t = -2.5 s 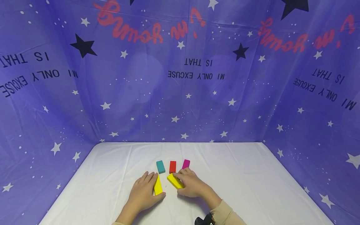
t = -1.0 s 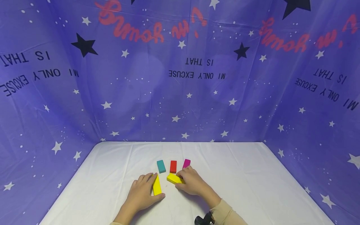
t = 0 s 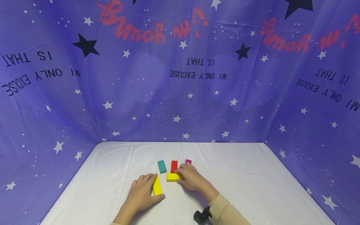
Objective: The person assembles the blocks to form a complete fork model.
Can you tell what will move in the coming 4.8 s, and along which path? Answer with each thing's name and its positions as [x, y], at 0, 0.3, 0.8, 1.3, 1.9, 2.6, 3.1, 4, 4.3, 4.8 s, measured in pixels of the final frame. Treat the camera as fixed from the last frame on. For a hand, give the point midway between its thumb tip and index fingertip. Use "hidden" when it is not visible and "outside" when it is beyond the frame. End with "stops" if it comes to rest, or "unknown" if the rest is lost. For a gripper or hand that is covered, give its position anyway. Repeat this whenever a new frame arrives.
long yellow block: [157, 186] [157, 186] [157, 186] [157, 185] [157, 186] [156, 186] [156, 186] [164, 192] [169, 194] [174, 195]
left hand: [160, 186] [160, 186] [160, 186] [159, 186] [159, 186] [159, 187] [158, 187] [167, 192] [171, 195] [178, 197]

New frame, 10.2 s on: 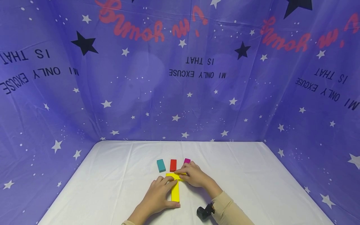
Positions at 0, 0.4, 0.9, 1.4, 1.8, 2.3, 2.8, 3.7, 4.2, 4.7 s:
left hand: [178, 194] [178, 194] [176, 190] [176, 189] [176, 189] [176, 190] [176, 190] [176, 189] [173, 185] [173, 185]
right hand: [176, 176] [177, 176] [178, 176] [179, 177] [179, 177] [179, 177] [179, 177] [179, 177] [182, 173] [189, 173]

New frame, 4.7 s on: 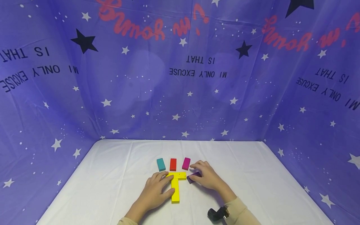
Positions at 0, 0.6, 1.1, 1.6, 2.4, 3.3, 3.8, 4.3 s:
right hand: [189, 173] [190, 178] stops

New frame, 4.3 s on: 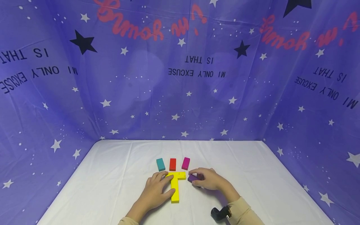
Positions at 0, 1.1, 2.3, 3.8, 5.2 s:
dark purple block: [195, 180] [195, 181] [194, 183] [193, 185] [184, 207]
right hand: [190, 179] [192, 184] [192, 184] [190, 187] [180, 208]

